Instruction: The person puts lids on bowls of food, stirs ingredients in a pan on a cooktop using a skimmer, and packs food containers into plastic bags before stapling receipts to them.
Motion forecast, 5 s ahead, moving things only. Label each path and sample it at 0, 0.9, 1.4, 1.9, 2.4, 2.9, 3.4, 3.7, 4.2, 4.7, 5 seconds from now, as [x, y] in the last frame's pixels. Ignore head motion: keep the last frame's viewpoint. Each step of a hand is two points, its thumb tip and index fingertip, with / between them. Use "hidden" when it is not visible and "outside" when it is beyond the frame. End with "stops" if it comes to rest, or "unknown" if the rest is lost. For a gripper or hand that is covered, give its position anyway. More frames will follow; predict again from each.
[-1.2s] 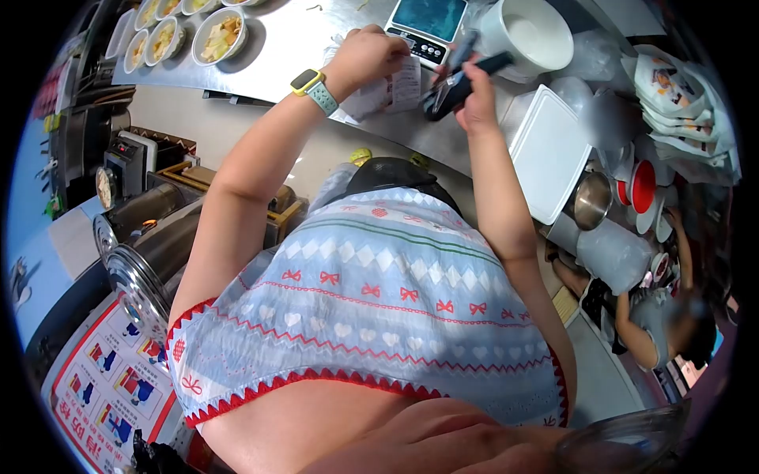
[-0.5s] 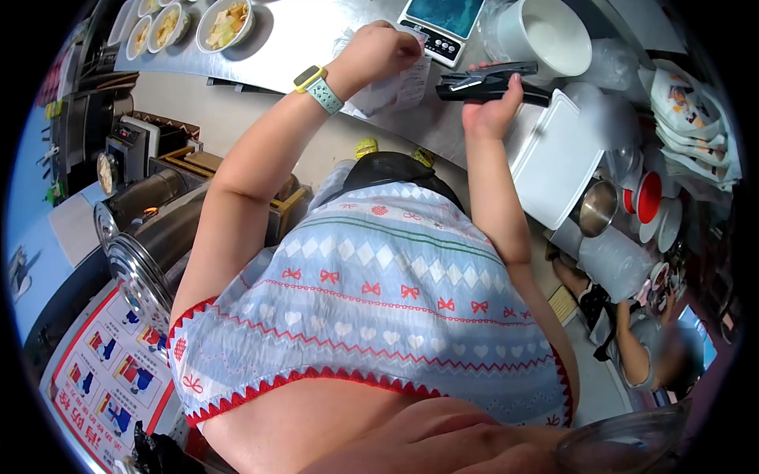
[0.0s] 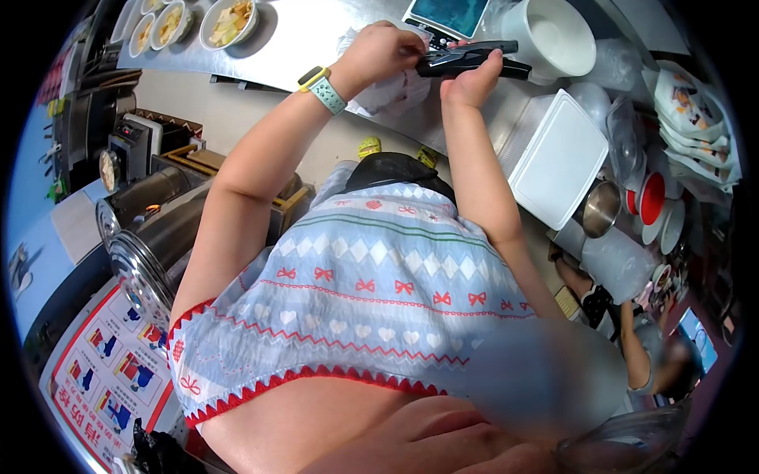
black stapler: [472, 60] [570, 133] [578, 159] stops
white plastic takeout bag with receipt: [387, 85] [388, 74] [381, 65] [378, 61] [440, 120] [580, 334] [617, 309] [622, 282] [627, 280] [631, 274] [631, 274]
left hand: [413, 56]/[418, 49] [382, 50]/[379, 38] [362, 35]/[368, 22] [373, 25]/[379, 11] [507, 126]/[538, 143] [621, 372]/[628, 379] [644, 328]/[648, 331] [654, 298]/[657, 303] [655, 303]/[666, 289] [638, 340]/[639, 338] [644, 330]/[647, 328]
right hand: [497, 50]/[483, 43] [557, 133]/[590, 130] [558, 420]/[555, 411] outside [489, 427]/[480, 419] [494, 437]/[491, 430] [496, 430]/[494, 424] [525, 417]/[526, 411] [554, 396]/[555, 395] [621, 360]/[626, 355] [683, 313]/[688, 316]

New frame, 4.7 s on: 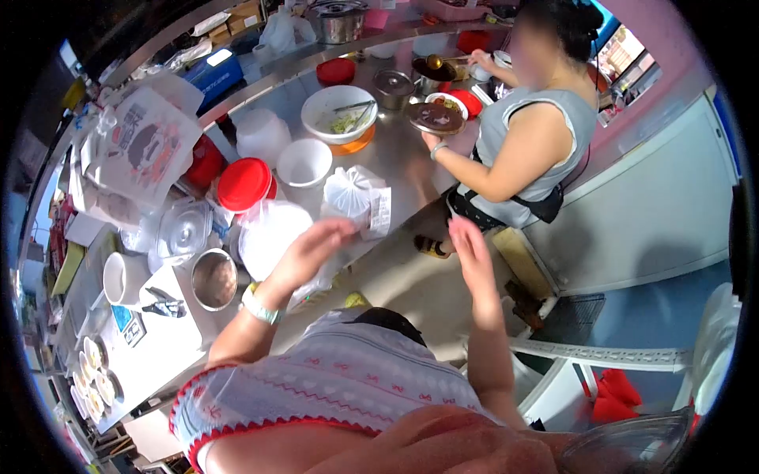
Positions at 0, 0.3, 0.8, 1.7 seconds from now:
left hand: [337, 239]/[348, 229] [312, 229]/[320, 216] [309, 193]/[306, 188] [335, 166]/[332, 162]
right hand: [457, 237]/[456, 221] [413, 76]/[424, 60] [437, 9]/[457, 1] [436, 0]/outside

